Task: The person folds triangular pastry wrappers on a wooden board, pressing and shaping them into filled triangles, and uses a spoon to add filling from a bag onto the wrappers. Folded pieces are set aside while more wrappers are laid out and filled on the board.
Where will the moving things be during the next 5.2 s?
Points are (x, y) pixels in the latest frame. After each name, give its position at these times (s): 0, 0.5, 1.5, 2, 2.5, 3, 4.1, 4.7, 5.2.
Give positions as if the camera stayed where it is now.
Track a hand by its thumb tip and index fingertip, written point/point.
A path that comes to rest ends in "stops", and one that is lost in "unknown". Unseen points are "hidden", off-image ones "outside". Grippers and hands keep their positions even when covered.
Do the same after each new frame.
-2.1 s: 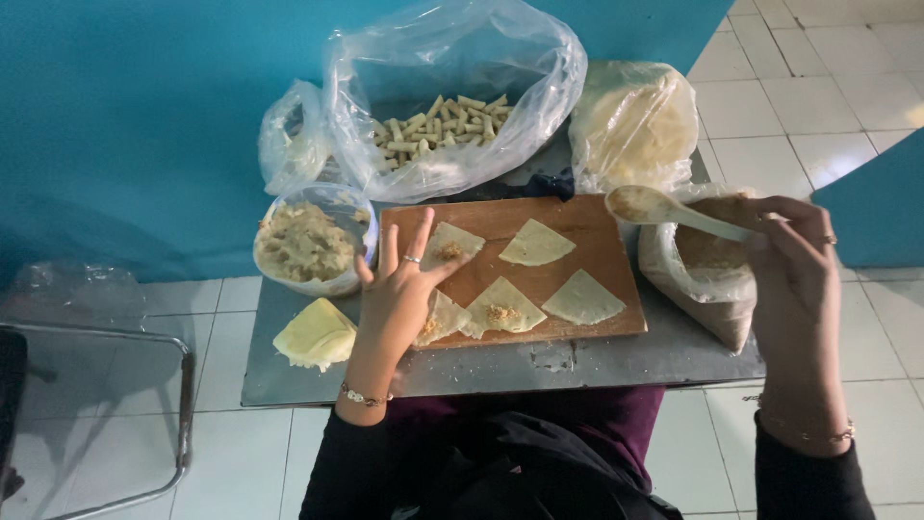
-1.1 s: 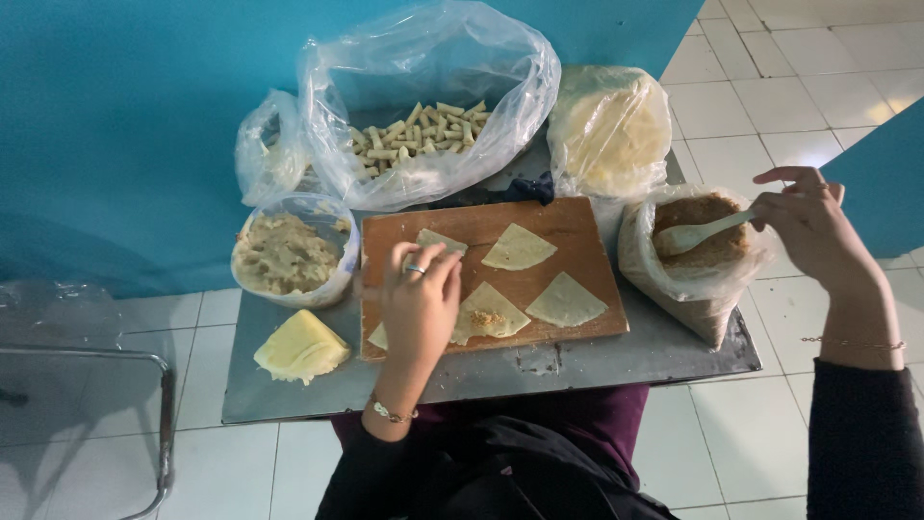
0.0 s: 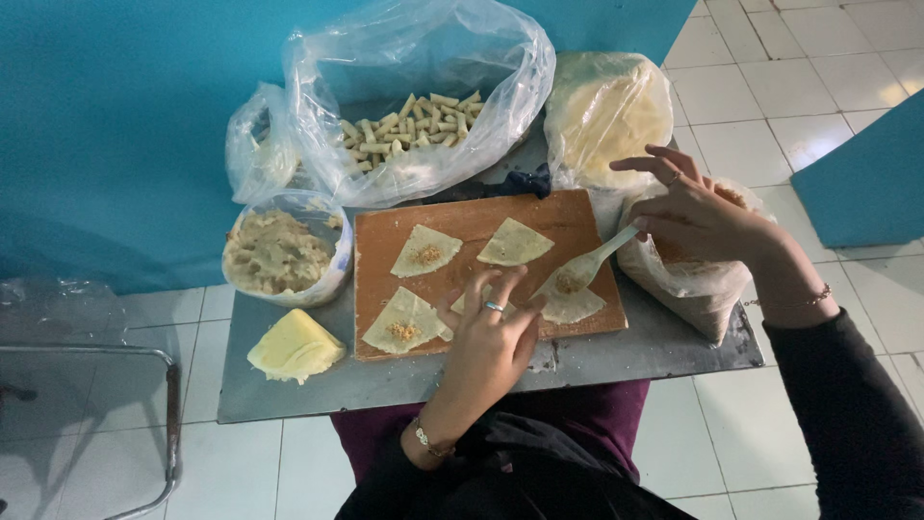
pale plastic spoon: (593, 259) (590, 272) (590, 270) (593, 265) (550, 228) (552, 219) (544, 242) stops
left hand: (537, 326)/(544, 305) (544, 331)/(552, 304) (548, 324)/(557, 299) (542, 324)/(538, 306) (523, 345)/(526, 340) (529, 357)/(541, 349) stops
right hand: (639, 236)/(635, 234) (639, 255)/(634, 249) (631, 257)/(630, 253) (640, 247)/(631, 242) (597, 209)/(591, 204) (594, 212)/(594, 211) (589, 276)/(582, 255) stops

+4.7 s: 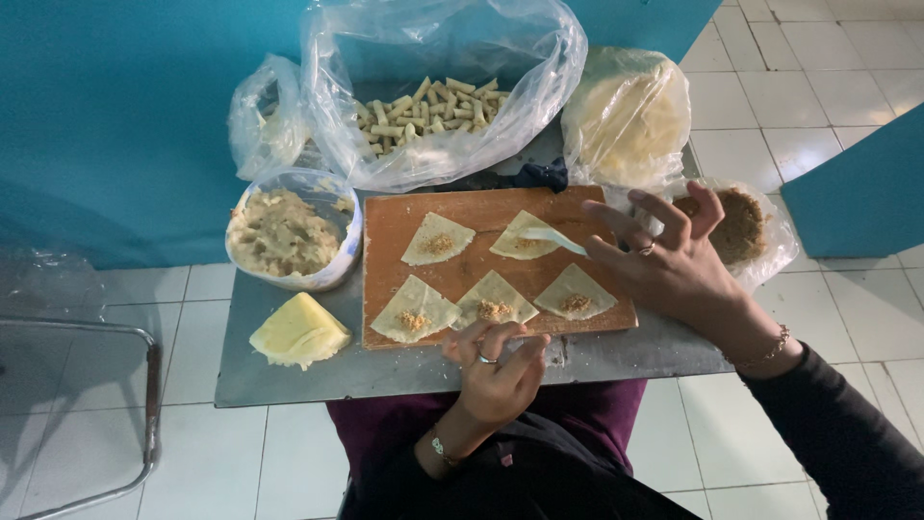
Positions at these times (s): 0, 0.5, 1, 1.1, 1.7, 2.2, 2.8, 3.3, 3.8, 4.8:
pale plastic spoon: (556, 237) (554, 236) (554, 236) (555, 236) (553, 233) (558, 236) (711, 218) (697, 220) stops
left hand: (538, 351)/(547, 341) (538, 351)/(548, 341) (535, 351)/(546, 340) (535, 350)/(545, 340) (536, 350)/(544, 338) (535, 350)/(543, 338) (476, 327)/(475, 317) (466, 317)/(456, 301) (501, 309)/(491, 298) (565, 299)/(569, 274)
right hand: (599, 273)/(591, 252) (597, 277)/(593, 255) (591, 274)/(594, 254) (592, 272)/(595, 253) (595, 275)/(591, 250) (598, 274)/(596, 251) (762, 225)/(776, 239) (655, 247)/(686, 221) (610, 304)/(611, 286) (602, 304)/(610, 298)

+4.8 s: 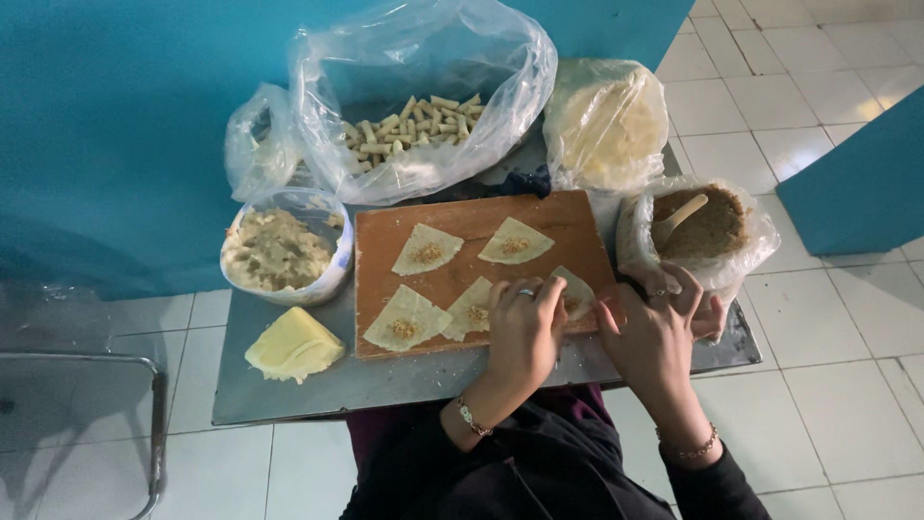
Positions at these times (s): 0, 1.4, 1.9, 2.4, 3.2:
left hand: (559, 304)/(561, 278) (557, 325)/(568, 311) (562, 310)/(560, 302) (547, 297)/(550, 291) (544, 313)/(550, 305)
right hand: (597, 307)/(605, 300) (589, 330)/(581, 299) (583, 310)/(580, 293) (576, 299)/(576, 283) (583, 315)/(574, 296)

